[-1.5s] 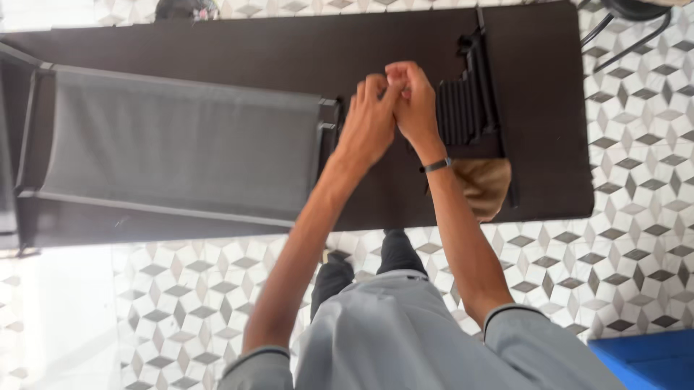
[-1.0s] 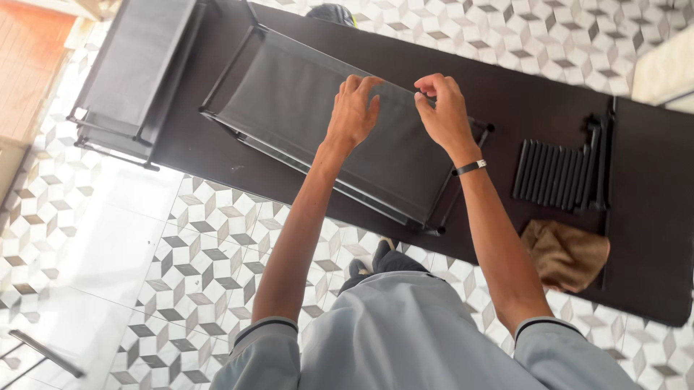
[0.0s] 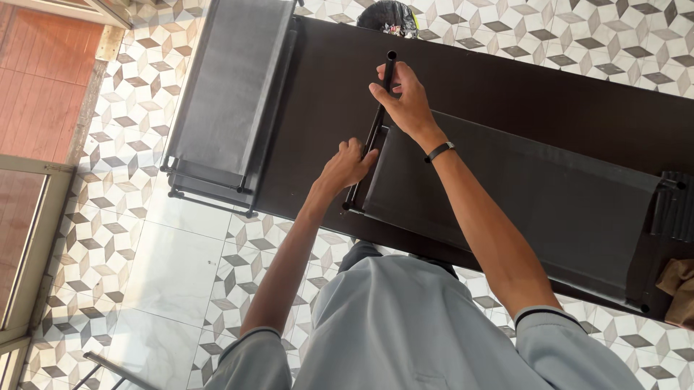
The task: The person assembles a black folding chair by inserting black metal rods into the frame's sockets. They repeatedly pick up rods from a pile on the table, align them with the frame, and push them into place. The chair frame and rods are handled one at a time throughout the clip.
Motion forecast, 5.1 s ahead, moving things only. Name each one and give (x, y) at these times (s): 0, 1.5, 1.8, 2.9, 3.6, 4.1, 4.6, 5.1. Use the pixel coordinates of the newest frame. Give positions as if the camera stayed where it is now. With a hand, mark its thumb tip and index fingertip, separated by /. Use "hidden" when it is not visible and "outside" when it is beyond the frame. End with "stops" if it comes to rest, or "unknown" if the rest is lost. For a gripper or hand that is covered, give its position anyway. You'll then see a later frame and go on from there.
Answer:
short black rod: (386, 85) (394, 107) (396, 110) (434, 121) (510, 138) (585, 152) (665, 150) (678, 175)
grey fabric shelf panel: (510, 211) (504, 235) (509, 236) (502, 221) (476, 189) stops
left hand: (372, 150)/(357, 140) (395, 130)/(394, 135) (396, 129)/(394, 136) (389, 106)/(383, 124) (516, 150)/(511, 139) (598, 168)/(590, 156) (687, 167)/(679, 155) outside/(684, 176)
right hand: (375, 85)/(384, 70) (381, 87)/(393, 125) (386, 87)/(392, 127) (442, 91)/(440, 109) (521, 115)/(513, 120) (606, 143)/(589, 139) outside/(680, 139) outside

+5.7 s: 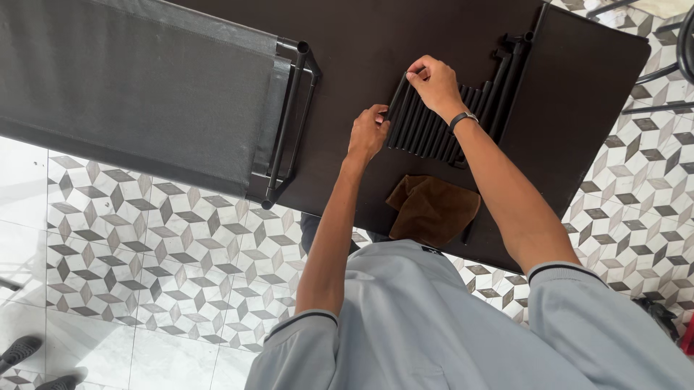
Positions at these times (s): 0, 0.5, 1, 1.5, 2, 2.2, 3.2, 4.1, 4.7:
short black rod: (396, 105) (399, 101) (398, 99) (384, 101) (370, 102) stops
grey fabric shelf panel: (125, 92) (125, 92) (125, 92) (125, 92) (98, 109) (77, 84) outside outside outside
fabric shelf frame with upright black rods: (152, 114) (152, 114) (152, 114) (152, 114) (121, 119) (101, 94) (16, 72) (40, 87) (42, 93)
left hand: (387, 121)/(386, 106) (388, 125)/(386, 109) (389, 125)/(384, 106) (333, 177)/(335, 168) (213, 205)/(213, 189) (211, 185)/(224, 165) (158, 139)/(163, 98) (257, 144)/(242, 93) (272, 93)/(283, 106)
right hand: (410, 73)/(413, 72) (409, 76)/(411, 75) (406, 70)/(408, 68) (316, 96)/(314, 95) (245, 193)/(232, 185) (241, 186)/(232, 171) (196, 144)/(188, 135) (265, 54)/(259, 75) (268, 39)/(262, 69)

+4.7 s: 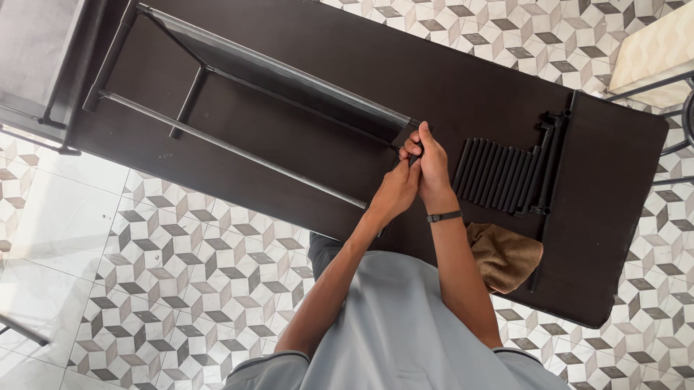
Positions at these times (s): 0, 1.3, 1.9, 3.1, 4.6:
grey fabric shelf panel: (287, 85) (295, 84) (302, 76) (348, 101) (352, 112)
fabric shelf frame with upright black rods: (233, 149) (246, 153) (253, 146) (333, 186) (339, 202)
left hand: (418, 159)/(415, 169) (430, 167)/(425, 178) (305, 102)/(304, 103) (187, 66)/(201, 77) (207, 61)/(220, 95)
right hand: (428, 121)/(417, 141) (444, 115)/(432, 131) (441, 105)/(431, 124) (205, 40)/(194, 55) (218, 47)/(199, 59)

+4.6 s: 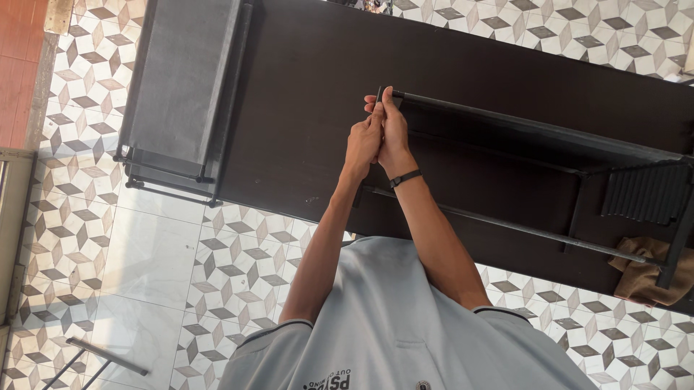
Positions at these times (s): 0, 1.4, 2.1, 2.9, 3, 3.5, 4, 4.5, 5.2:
grey fabric shelf panel: (531, 135) (544, 140) (542, 124) (493, 93) (494, 100) (557, 129) (507, 112) (478, 88) (502, 100)
fabric shelf frame with upright black rods: (510, 225) (517, 232) (506, 214) (470, 132) (472, 137) (543, 147) (468, 132) (398, 106) (411, 120)
left hand: (378, 104)/(386, 135) (380, 107)/(389, 129) (361, 107)/(375, 132) (366, 180)/(390, 186) (374, 189)/(396, 194) (395, 139)/(386, 129) (399, 186)/(389, 197) (467, 202)/(463, 189) (524, 219)/(535, 194)
right hand: (392, 89)/(367, 102) (400, 93)/(373, 91) (371, 98)/(365, 106) (395, 186)/(377, 199) (404, 195)/(383, 203) (463, 226)/(443, 231) (486, 226)/(485, 212) (501, 171)/(511, 162) (511, 190)/(503, 200)

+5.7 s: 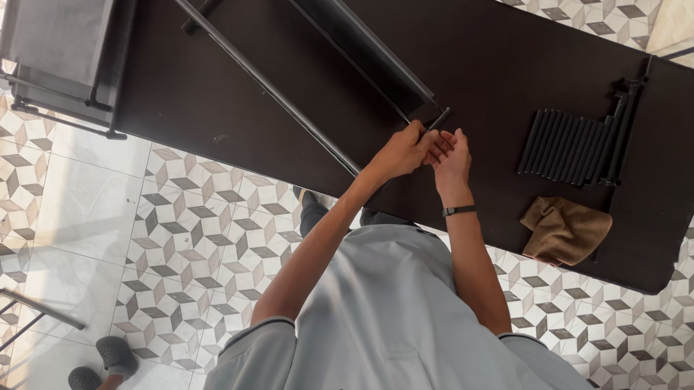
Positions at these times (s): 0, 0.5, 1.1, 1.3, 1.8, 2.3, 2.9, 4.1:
grey fabric shelf panel: (363, 46) (372, 65) (352, 52) (339, 50) (317, 52) (360, 52) (367, 77) (349, 88)
fabric shelf frame with upright black rods: (271, 89) (276, 103) (257, 105) (259, 109) (262, 129) (322, 139) (307, 178) (290, 177)
left hand: (432, 134)/(428, 145) (441, 127)/(447, 149) (447, 119)/(442, 153) (447, 121)/(442, 152) (447, 127)/(443, 132) (230, 25)/(208, 1) (206, 63)/(204, 61) (194, 41)/(218, 64)
right hand: (457, 132)/(438, 140) (472, 114)/(439, 113) (475, 105)/(443, 106) (476, 102)/(446, 104) (474, 100)/(448, 109) (517, 101)/(494, 113) (290, 66)/(291, 72) (215, 30)/(197, 37)

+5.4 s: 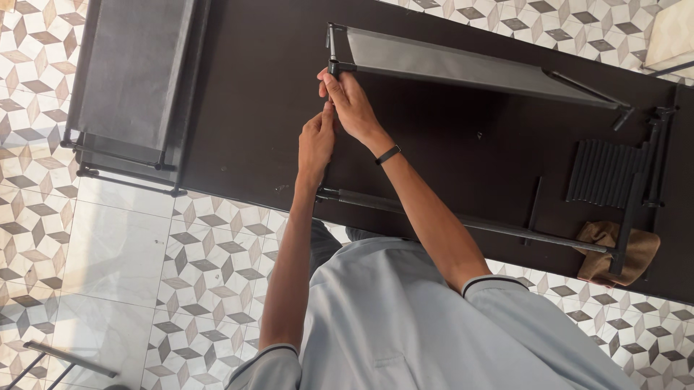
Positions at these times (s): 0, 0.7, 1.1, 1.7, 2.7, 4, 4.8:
grey fabric shelf panel: (472, 70) (428, 36) (337, 73) (264, 90) (181, 140) (192, 145) (137, 149)
fabric shelf frame with upright black rods: (472, 225) (466, 208) (471, 217) stops
left hand: (326, 102)/(338, 132) (337, 168)/(342, 187) (263, 175)/(308, 159) (232, 183)/(230, 176) (145, 228)/(154, 227) (177, 231)/(185, 232) (231, 204)/(230, 218)
right hand: (328, 75)/(319, 81) (316, 133)/(310, 140) (304, 191)/(305, 199) (292, 215)/(284, 197) (214, 215)/(216, 207) (227, 212)/(238, 209) (266, 177)/(274, 177)

